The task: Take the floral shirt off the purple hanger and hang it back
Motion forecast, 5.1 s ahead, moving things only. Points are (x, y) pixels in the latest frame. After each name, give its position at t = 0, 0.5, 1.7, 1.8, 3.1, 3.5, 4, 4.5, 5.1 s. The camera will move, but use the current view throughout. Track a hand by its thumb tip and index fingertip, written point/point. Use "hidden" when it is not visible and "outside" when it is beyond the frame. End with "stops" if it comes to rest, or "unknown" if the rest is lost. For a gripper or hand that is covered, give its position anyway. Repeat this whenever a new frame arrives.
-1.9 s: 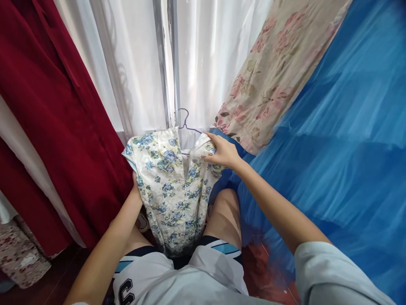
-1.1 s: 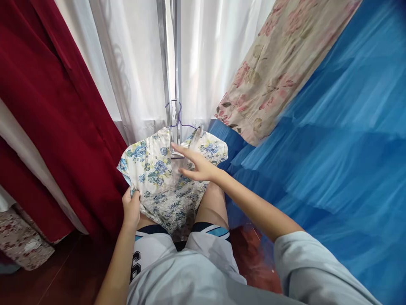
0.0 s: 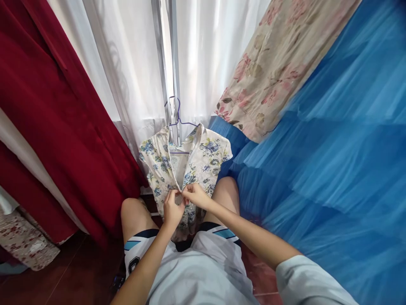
white shirt with blue flowers: (184, 174) (182, 171) (182, 171) (184, 173) (185, 209) (186, 208) (187, 199) (180, 195) (179, 192)
left hand: (181, 199)/(179, 195) (183, 200)/(188, 196) (131, 142)/(135, 146) (139, 153)/(141, 157) (191, 183)/(197, 178) (177, 201)/(178, 200) (159, 206)/(160, 206) (150, 196)/(147, 202) (144, 188)/(139, 192)
right hand: (183, 196)/(185, 200) (186, 147)/(186, 152) (188, 159)/(189, 162) (192, 163)/(193, 166) (183, 185)/(182, 189) (194, 189)/(192, 184) (205, 163)/(205, 162) (201, 147)/(197, 152) (193, 151)/(195, 154)

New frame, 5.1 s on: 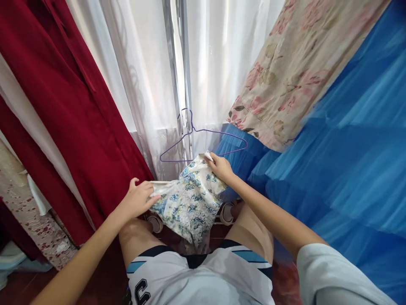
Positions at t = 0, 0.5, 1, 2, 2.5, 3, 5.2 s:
white shirt with blue flowers: (192, 202) (185, 193) (184, 195) (201, 184) (197, 188) (195, 189) (180, 196)
left hand: (158, 196)/(153, 200) (155, 170)/(152, 173) (164, 162)/(158, 163) (172, 150)/(173, 145) (170, 151)/(167, 147) (156, 152)/(154, 158) unknown
right hand: (206, 159)/(208, 163) (203, 166)/(204, 170) (200, 168)/(199, 172) (241, 145)/(242, 148) unknown

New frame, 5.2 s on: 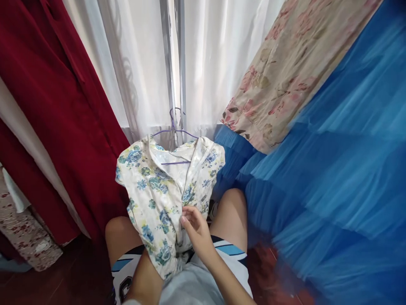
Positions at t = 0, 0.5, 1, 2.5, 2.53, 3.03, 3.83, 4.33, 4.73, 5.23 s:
white shirt with blue flowers: (170, 195) (164, 193) (170, 192) (173, 183) (173, 183) (175, 188) (189, 192) (188, 220) (183, 222) (198, 197)
right hand: (185, 215)/(184, 210) (175, 204)/(179, 214) (184, 201)/(185, 207) (179, 141)/(178, 148) (179, 142)/(178, 149) (178, 147)/(179, 153) (191, 183)/(192, 187) (188, 179)/(186, 190) (187, 205)/(184, 204) (217, 159)/(216, 162)

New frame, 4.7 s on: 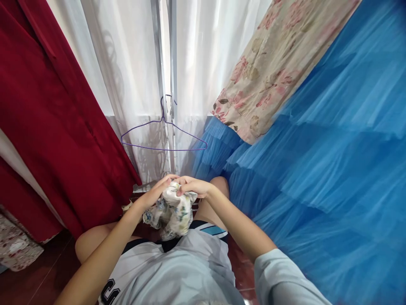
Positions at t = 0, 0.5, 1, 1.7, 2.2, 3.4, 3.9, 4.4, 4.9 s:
white shirt with blue flowers: (173, 210) (188, 186) (180, 181) (167, 170) (167, 177) hidden (122, 216) (171, 174) (170, 181)
purple wire hanger: (163, 125) (163, 125) (163, 125) (163, 125) (163, 125) hidden (153, 154) (187, 114) (173, 124)
left hand: (171, 179)/(179, 179) (166, 191)/(164, 191) (162, 176)/(161, 177) (120, 144)/(122, 143) (132, 133)/(130, 130) unknown
right hand: (178, 194)/(175, 193) (206, 149)/(206, 152) (187, 134)/(186, 133) (189, 134)/(187, 134) (199, 132)/(200, 136) (174, 177)/(166, 150) (183, 178)/(178, 151) (207, 145)/(206, 121) (196, 160)/(191, 135)

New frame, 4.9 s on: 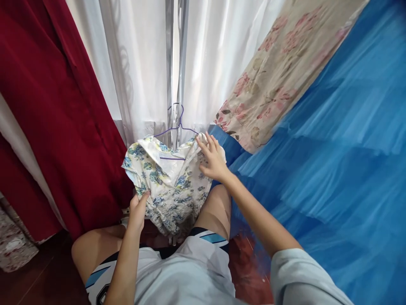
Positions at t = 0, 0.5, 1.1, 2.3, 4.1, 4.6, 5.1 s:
white shirt with blue flowers: (173, 185) (167, 183) (180, 179) (174, 181) (191, 190) (190, 196) (182, 206)
left hand: (150, 191)/(148, 185) (148, 194)/(146, 188) (174, 202)/(173, 198) (183, 158)/(184, 150) (197, 169)/(195, 175) unknown
right hand: (200, 166)/(196, 142) (169, 191)/(170, 193) (178, 199)/(177, 204) (190, 142)/(189, 146) unknown

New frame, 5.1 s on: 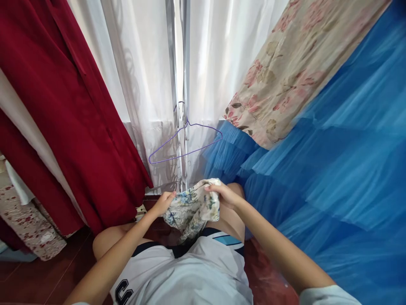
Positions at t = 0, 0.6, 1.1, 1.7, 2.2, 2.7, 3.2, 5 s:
white shirt with blue flowers: (192, 208) (183, 193) (173, 188) (183, 188) (191, 182) (191, 182) (186, 176) hidden
right hand: (205, 190)/(202, 188) (204, 154)/(203, 155) (205, 163)/(205, 164) (226, 157)/(229, 139) (240, 152)/(233, 150) unknown

